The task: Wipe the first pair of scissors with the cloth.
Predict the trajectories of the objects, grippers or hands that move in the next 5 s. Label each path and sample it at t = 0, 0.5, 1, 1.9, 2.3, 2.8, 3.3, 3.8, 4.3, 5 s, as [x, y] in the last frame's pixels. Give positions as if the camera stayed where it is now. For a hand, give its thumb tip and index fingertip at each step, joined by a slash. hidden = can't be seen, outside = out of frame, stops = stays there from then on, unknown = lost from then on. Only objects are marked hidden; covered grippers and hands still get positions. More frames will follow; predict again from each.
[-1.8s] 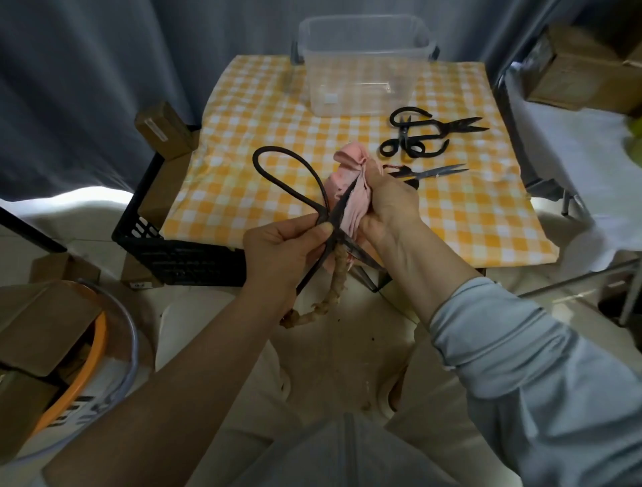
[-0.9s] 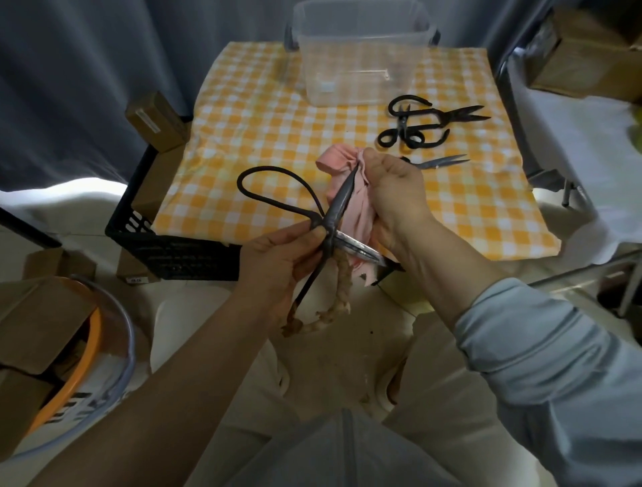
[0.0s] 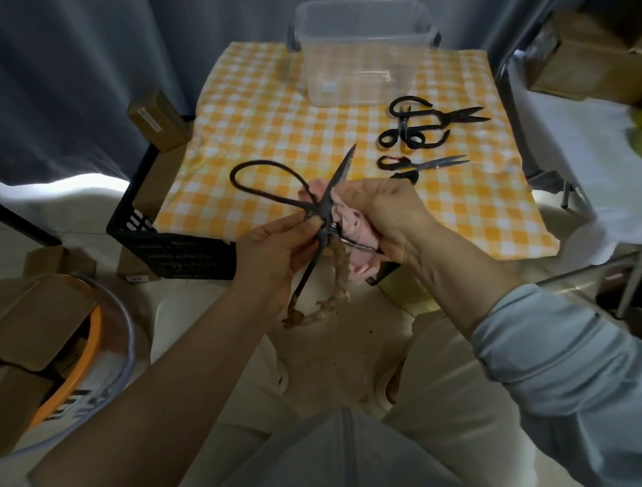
large black scissors with a wrapped handle: [326, 215] [322, 204] [325, 206] [313, 199] [318, 199] [310, 195] [308, 195] [308, 190] [306, 188] [267, 154]
pink cloth: [353, 229] [358, 246] [368, 243] [380, 224] [341, 209] [355, 232] [361, 235] [361, 235] [368, 226] [411, 272]
left hand: [318, 225]/[318, 215] [314, 212]/[314, 201] [320, 214]/[318, 204] [308, 203]/[304, 193] [314, 202]/[308, 194] [305, 197]/[298, 191] [302, 195]/[295, 189] [301, 192]/[294, 187] [302, 190]/[296, 185] [263, 159]/[260, 156]
right hand: [337, 190]/[332, 197] [326, 202]/[329, 207] [336, 206]/[335, 202] [356, 189]/[350, 186] [327, 199]/[326, 201] [330, 195]/[324, 203] [332, 182]/[331, 189] [340, 172]/[348, 199] [344, 158]/[353, 195] [391, 231]/[397, 240]

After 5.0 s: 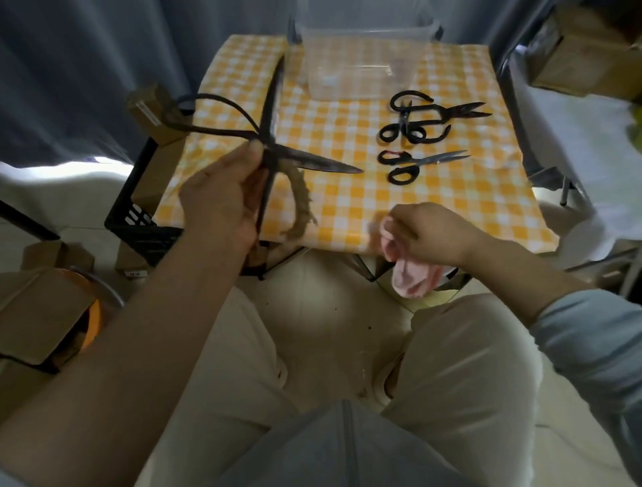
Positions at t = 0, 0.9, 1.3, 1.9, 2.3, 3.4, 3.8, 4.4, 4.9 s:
large black scissors with a wrapped handle: [269, 147] [319, 159] [314, 170] [310, 176] [311, 181] [328, 167] [330, 173] [330, 161] [332, 160]
pink cloth: [411, 266] [393, 242] [387, 265] [381, 189] [335, 186] [418, 219] [389, 220] [377, 235] [369, 238]
left hand: [264, 151]/[262, 148] [295, 181]/[299, 159] [309, 168]/[314, 172] [308, 176]/[307, 176] [307, 178]/[299, 176] [323, 162]/[318, 162] stops
right hand: [392, 225]/[398, 234] [357, 185]/[356, 193] [356, 207]/[345, 209] [350, 160]/[350, 137] [331, 187]/[326, 178] [382, 165]/[367, 144] [360, 176]/[347, 171] [364, 183]/[344, 177] [341, 174]/[341, 186]

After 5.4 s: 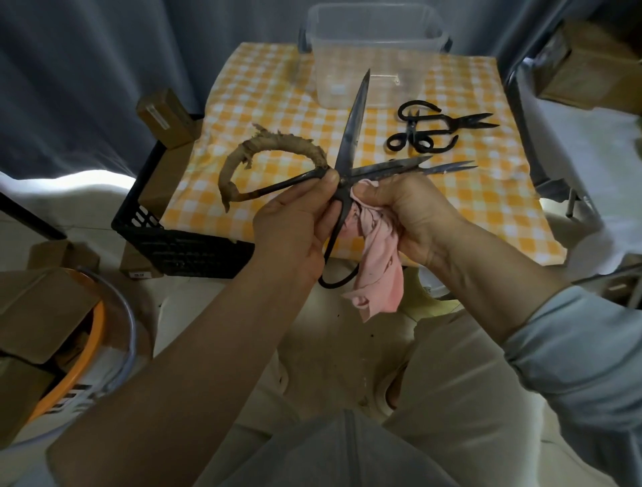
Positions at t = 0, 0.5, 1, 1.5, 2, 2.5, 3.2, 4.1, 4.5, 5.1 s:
large black scissors with a wrapped handle: [342, 178] [320, 173] [308, 170] [291, 171] [298, 172] [302, 166] [313, 167] [309, 184] [315, 180] [320, 188]
pink cloth: [377, 251] [374, 232] [386, 227] [395, 202] [410, 224] [390, 211] [343, 188] [343, 205] [349, 150] [386, 220]
left hand: [338, 180]/[332, 178] [314, 170]/[312, 169] [302, 168]/[301, 166] [285, 168]/[284, 168] [292, 168]/[292, 168] [296, 163]/[297, 162] [308, 168]/[305, 168] [304, 184]/[302, 187] [311, 177]/[306, 181] [316, 182]/[308, 185]
right hand: [347, 192]/[333, 191] [362, 179]/[349, 181] [371, 182]/[356, 190] [402, 138]/[396, 162] [391, 195]/[398, 168] [379, 174]/[389, 183] [337, 182]/[333, 175] [338, 196]/[336, 193] [360, 146]/[350, 126] [334, 178]/[333, 189]

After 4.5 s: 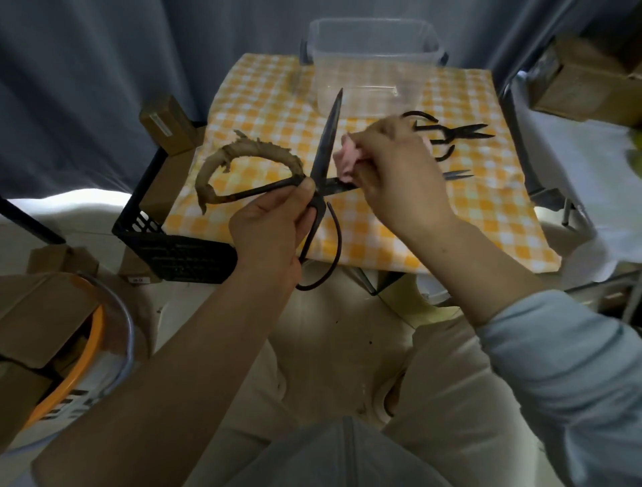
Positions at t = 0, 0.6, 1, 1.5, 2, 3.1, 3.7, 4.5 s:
large black scissors with a wrapped handle: [316, 188] [320, 196] [317, 202] [310, 199] [311, 198] [308, 205] [304, 200] [308, 197]
pink cloth: [349, 159] [384, 227] [389, 230] [388, 232] [382, 233] [388, 238] [355, 235] [432, 123]
left hand: [311, 185]/[307, 189] [317, 190]/[309, 192] [311, 196]/[304, 197] [304, 191]/[299, 191] [304, 190]/[299, 190] [300, 198]/[295, 199] [298, 192]/[295, 195] [303, 189]/[297, 193]
right hand: [359, 155]/[349, 135] [334, 185]/[333, 196] [350, 199]/[346, 203] [356, 193]/[362, 211] [342, 191]/[348, 207] [380, 208]/[383, 214] [321, 193]/[315, 187] [458, 21]/[456, 37]

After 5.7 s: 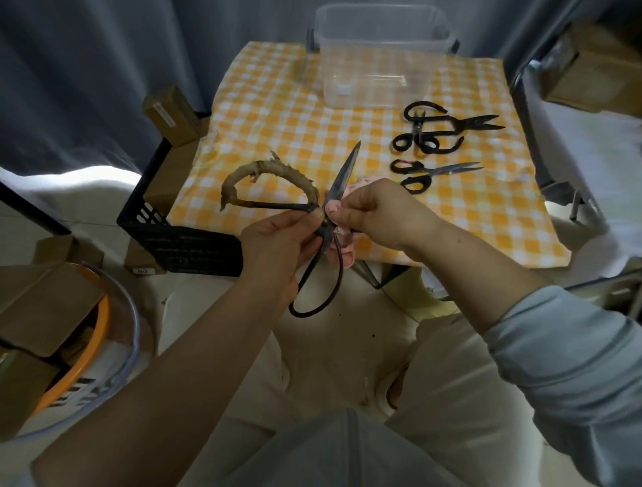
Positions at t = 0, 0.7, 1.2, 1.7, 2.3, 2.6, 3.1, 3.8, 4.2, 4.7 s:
large black scissors with a wrapped handle: [327, 220] [325, 231] [327, 243] [325, 248] [322, 255] [324, 258] [328, 260] [321, 247] [317, 240] [322, 241]
pink cloth: [345, 223] [343, 217] [344, 215] [340, 216] [334, 204] [331, 204] [333, 204] [336, 208] [333, 198] [334, 205]
left hand: [320, 212]/[320, 212] [319, 222]/[321, 224] [320, 235]/[325, 238] [318, 239]/[323, 243] [315, 247]/[316, 248] [318, 248]/[319, 250] [322, 253]/[322, 254] [318, 238]/[316, 237] [314, 231]/[313, 233] [316, 233]/[315, 234]
right hand: [328, 208]/[343, 232] [330, 224]/[334, 218] [333, 210]/[341, 213] [322, 226]/[336, 222] [324, 201]/[327, 202] [330, 196]/[335, 196] [331, 202]/[339, 196] [338, 208]/[328, 196] [319, 217]/[329, 232] [339, 218]/[345, 227]

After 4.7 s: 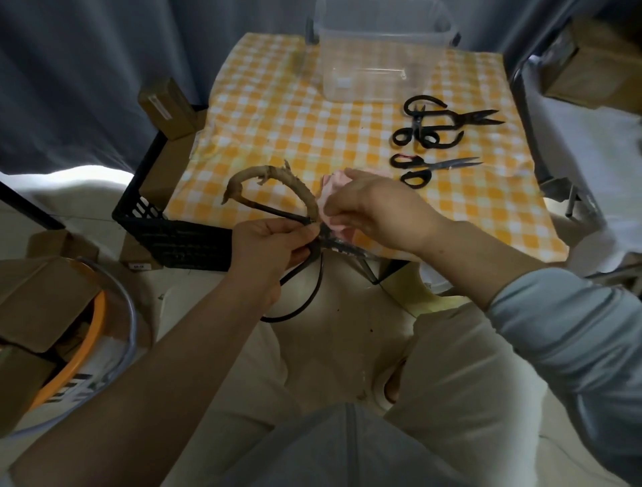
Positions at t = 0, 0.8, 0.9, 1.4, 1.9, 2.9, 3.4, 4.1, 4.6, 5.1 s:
large black scissors with a wrapped handle: [322, 235] [316, 219] [317, 219] [318, 219] [324, 223] [330, 232] [308, 218] [310, 202] [302, 197] [299, 199]
pink cloth: [334, 199] [343, 234] [344, 237] [345, 240] [341, 221] [340, 182] [353, 192] [350, 232] [362, 223] [369, 219]
left hand: [316, 227]/[315, 228] [311, 209]/[310, 208] [312, 209]/[311, 207] [309, 210]/[307, 211] [315, 215]/[314, 216] [323, 224]/[325, 225] [298, 211]/[299, 210] [303, 196]/[304, 195] [293, 192]/[292, 191] [291, 194]/[296, 197]
right hand: [340, 212]/[345, 222] [325, 223]/[332, 215] [325, 224]/[332, 217] [324, 220]/[359, 222] [330, 198]/[358, 217] [346, 156]/[349, 167] [373, 172]/[365, 175] [339, 200]/[347, 214] [368, 207]/[361, 200] [374, 182]/[371, 188]

